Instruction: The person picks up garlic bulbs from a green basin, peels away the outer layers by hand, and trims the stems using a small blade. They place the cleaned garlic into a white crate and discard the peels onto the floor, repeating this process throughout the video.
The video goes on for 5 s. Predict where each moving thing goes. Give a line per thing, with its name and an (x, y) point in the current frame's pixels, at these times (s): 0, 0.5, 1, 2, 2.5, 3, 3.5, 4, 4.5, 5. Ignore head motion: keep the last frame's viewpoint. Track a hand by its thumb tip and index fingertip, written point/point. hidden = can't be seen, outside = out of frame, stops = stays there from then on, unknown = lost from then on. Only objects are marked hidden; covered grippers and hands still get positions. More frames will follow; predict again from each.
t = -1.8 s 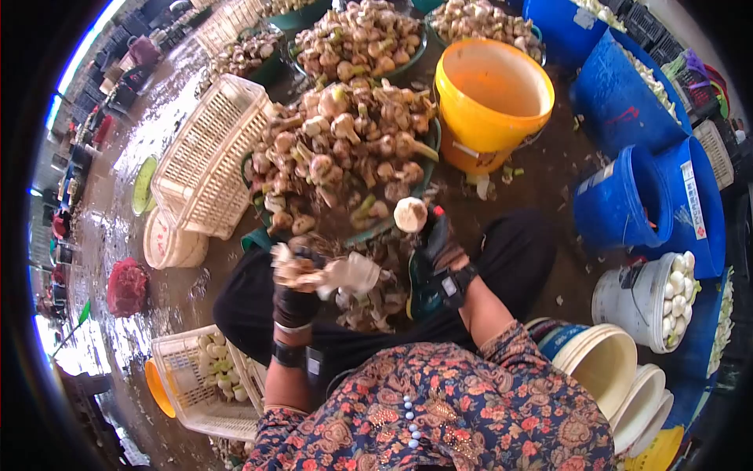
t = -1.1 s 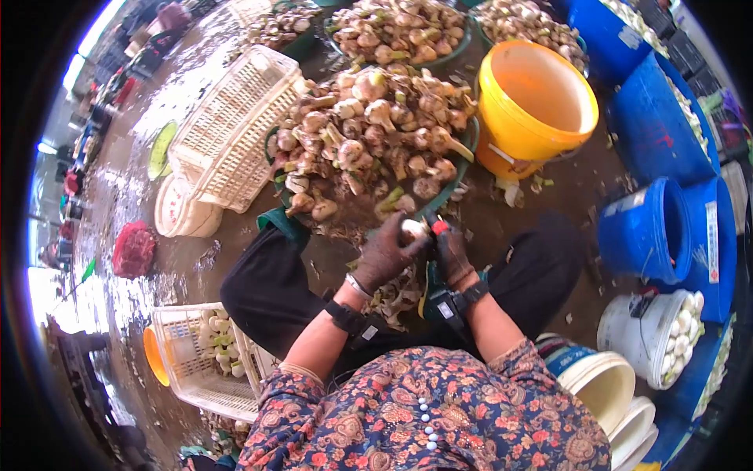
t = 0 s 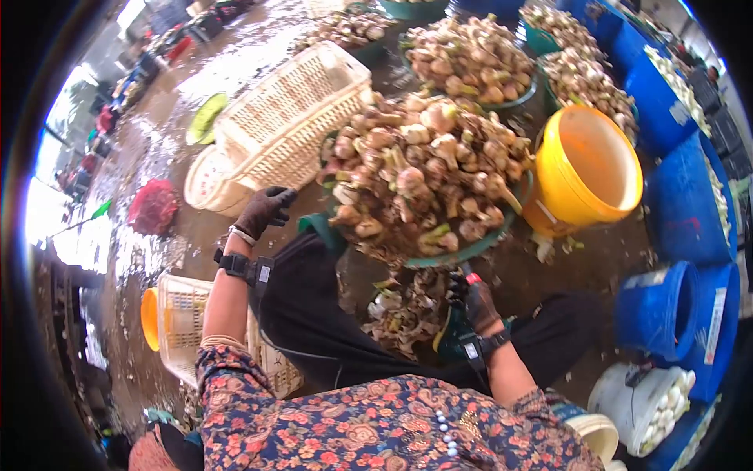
small knife with red band: (472, 278) (463, 281) (462, 276) (465, 281) (462, 291) (505, 273) (481, 276) (454, 272) (457, 283) (479, 278)
garlic bulb: hidden hidden (445, 248) (444, 263) (436, 275) (482, 269) (455, 292) (455, 298) (456, 304) (467, 303)
garlic bulb: hidden hidden hidden hidden hidden (456, 251) (432, 240) (443, 265) (442, 273) (454, 257)
left hand: (295, 190)/(293, 195) (454, 245)/(457, 238) (460, 287)/(456, 263) (448, 288)/(448, 279) (425, 274)/(430, 268) (416, 288)/(424, 282) (436, 251)/(417, 235) (449, 277)/(441, 255) (440, 280)/(440, 271) (454, 282)/(454, 252)
right hand: (467, 267)/(453, 276) (458, 270)/(453, 277) (464, 264)/(449, 267) (456, 277)/(441, 282) (450, 287)/(442, 267) (485, 279)/(480, 267) (479, 268)/(468, 267) (451, 266)/(456, 268) (452, 274)/(452, 277) (473, 280)/(461, 267)

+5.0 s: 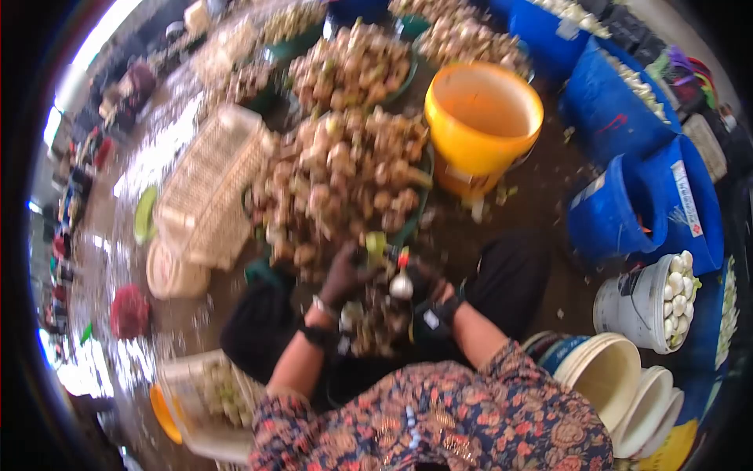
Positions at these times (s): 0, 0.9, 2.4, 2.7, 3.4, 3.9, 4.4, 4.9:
small knife with red band: (402, 259) (397, 276) (465, 214) (402, 256) (386, 267) (401, 262) (398, 268) (386, 285)
garlic bulb: (401, 285) (404, 296) (444, 233) (411, 276) (406, 282) (403, 286) (405, 291) (411, 278)
garlic bulb: (374, 250) (370, 277) (417, 167) hidden hidden hidden hidden hidden
garlic bulb: hidden hidden hidden (377, 241) (376, 270) (376, 266) (383, 272) (377, 267)
left hand: (382, 271)/(372, 245) (360, 268)/(365, 270) (366, 231)/(355, 229) (384, 242)/(382, 231) (385, 278)/(381, 263) (375, 279)/(377, 266) (378, 274)/(376, 265) (355, 258)/(364, 260)
right hand: (395, 262)/(384, 256) (379, 280)/(368, 269) (442, 217)/(434, 207) (396, 251)/(402, 245) (381, 262)/(388, 261) (388, 270)/(382, 261) (387, 260)/(381, 264) (383, 279)/(376, 265)

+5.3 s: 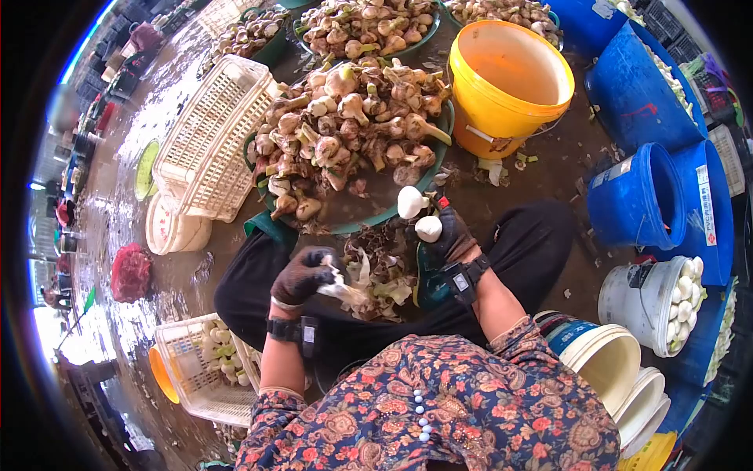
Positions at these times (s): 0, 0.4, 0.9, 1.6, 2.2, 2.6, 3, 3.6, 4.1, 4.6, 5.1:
small knife with red band: (444, 204) (433, 210) (473, 167) (403, 227) (419, 221) (411, 228) (416, 242) (419, 228) (415, 233) (422, 235) (415, 234)
garlic bulb: (428, 228) (416, 236) (442, 183) hidden hidden hidden hidden hidden hidden hidden hidden
garlic bulb: (409, 203) (402, 215) (436, 157) hidden hidden hidden hidden hidden hidden hidden hidden
garlic bulb: (358, 186) (358, 186) (366, 194) (380, 226) (398, 227) (398, 240) (382, 229) (387, 226) (383, 229) (390, 233) (390, 224)
left hand: (334, 273)/(341, 268) (364, 215)/(357, 199) (370, 196)/(367, 182) (392, 244)/(381, 213) (396, 237)/(380, 204) (391, 239)/(390, 228) (375, 228)/(383, 221) (358, 230)/(354, 229) (372, 230)/(380, 233) (344, 228)/(350, 227) (377, 231)/(375, 229)
right hand: (428, 213)/(420, 199) (423, 198)/(407, 206) (468, 159)/(446, 150) (391, 215)/(394, 221) (410, 212)/(388, 220) (398, 228)/(397, 240) (395, 236)/(380, 216) (403, 221)/(386, 217) (397, 225)/(383, 220) (401, 229)/(383, 225) (401, 221)/(384, 222)

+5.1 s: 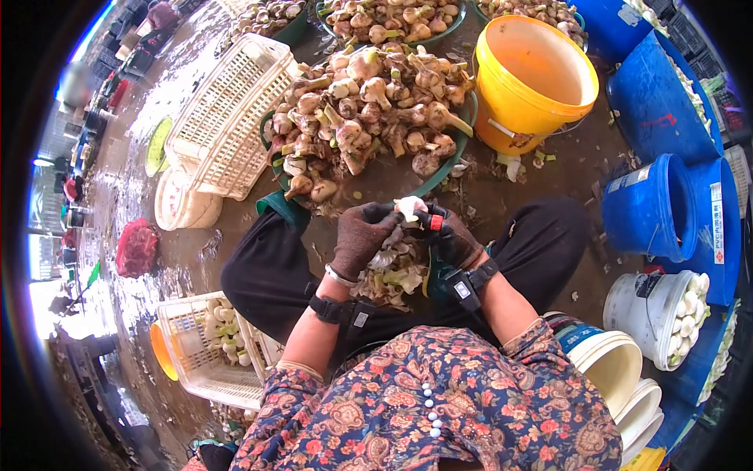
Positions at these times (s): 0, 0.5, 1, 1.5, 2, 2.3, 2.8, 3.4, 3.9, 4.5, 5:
small knife with red band: (434, 223) (442, 218) (428, 218) (405, 246) (421, 254) (418, 225) (401, 253) (420, 224) (432, 213) (430, 211) (437, 199)
small stained white bucket: (185, 201) (185, 201) (185, 201) (185, 201) (185, 201) (185, 201) (185, 201) (185, 201) (185, 201) (181, 206) (215, 238)
garlic bulb: (411, 210) (410, 212) (399, 233) (389, 226) (352, 215) (364, 213) (376, 220) (366, 219) (406, 225) (406, 224) (412, 207)
left hand: (395, 217)/(392, 215) (394, 213)/(387, 219) (407, 223)/(408, 204) (382, 204)/(387, 201) (370, 212)/(363, 194) (363, 200)/(364, 183) (375, 211)/(375, 197) (365, 196)/(370, 187) (187, 188)/(181, 187) (193, 207)/(186, 210) (225, 237)/(219, 241)
right hand: (421, 208)/(403, 208) (425, 209)/(403, 207) (411, 221)/(396, 223) (390, 240)/(387, 234) (412, 262)/(416, 257) (401, 215)/(387, 230) (392, 248)/(386, 247) (393, 230)/(376, 227) (422, 206)/(404, 209) (423, 208)/(407, 212) (419, 199)/(411, 199)

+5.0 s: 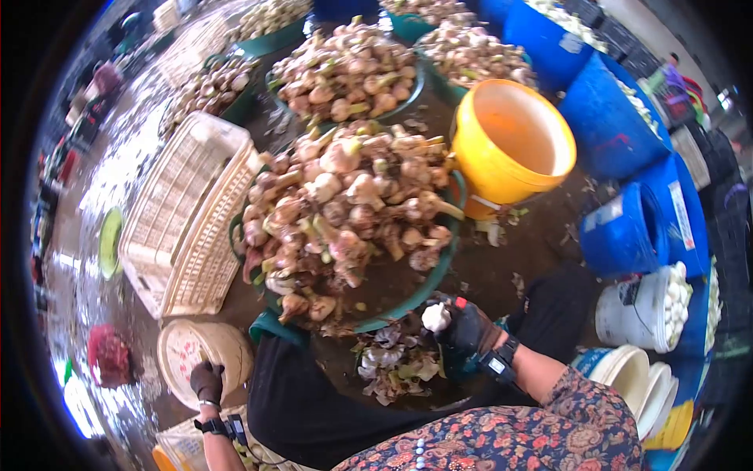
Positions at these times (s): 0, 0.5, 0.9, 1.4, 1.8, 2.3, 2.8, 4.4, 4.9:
small knife with red band: (460, 304) (535, 232) (461, 330) (442, 336) (460, 329) (450, 332) (449, 333) (470, 302) (549, 259)
garlic bulb: (437, 317) (550, 116) hidden hidden hidden hidden hidden hidden hidden
garlic bulb: (321, 307) (321, 307) (313, 288) (427, 347) (432, 338) (452, 363) (451, 359) (444, 309) (537, 140)
left hand: (220, 368)/(213, 372) (273, 339)/(258, 331) (341, 309)/(325, 293) (449, 356)/(425, 333) (445, 352)/(428, 331) (449, 379)/(441, 366) (447, 376)/(438, 367) (416, 379)/(419, 371) (449, 260)/(417, 256)
right hand: (442, 308)/(433, 309) (527, 216)/(496, 229) (451, 317)/(433, 337) (431, 336)/(428, 340) (451, 321)/(431, 336) (443, 352)/(440, 358) (440, 326)/(431, 342) (461, 298)/(443, 307) (548, 236)/(523, 240)

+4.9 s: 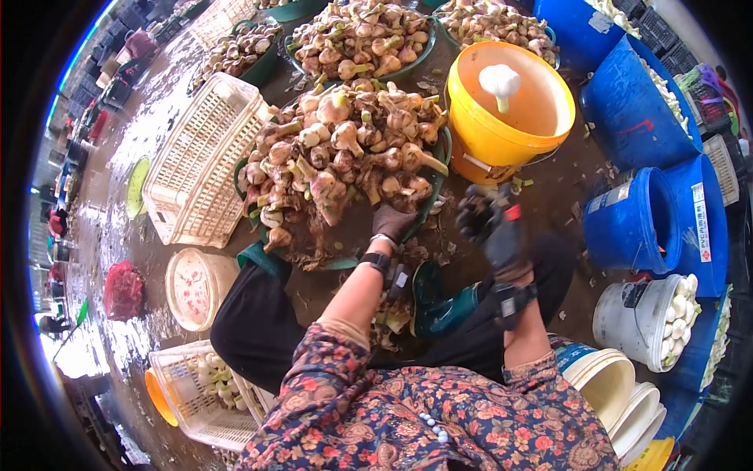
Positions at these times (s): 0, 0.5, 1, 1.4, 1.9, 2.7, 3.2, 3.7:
small knife with red band: (512, 213) (445, 238) (450, 235) (448, 235) (431, 244) (439, 251) (423, 251) (419, 253)
garlic bulb: hidden hidden hidden (403, 197) (408, 249) (415, 260) (420, 282) (412, 282)
left hand: (423, 209)/(396, 204) (416, 210)/(392, 206) (409, 209)/(387, 203) (420, 203)/(384, 196) (413, 264)/(402, 239) (426, 279)/(406, 249) (411, 288)/(414, 275) (401, 277)/(402, 272)
right hand: (513, 188)/(482, 188) (436, 227)/(428, 241) (443, 223)/(435, 233) (442, 222)/(436, 233) (421, 234)/(420, 246) (429, 242)/(407, 241) (408, 278)/(405, 271) (412, 244)/(394, 265)

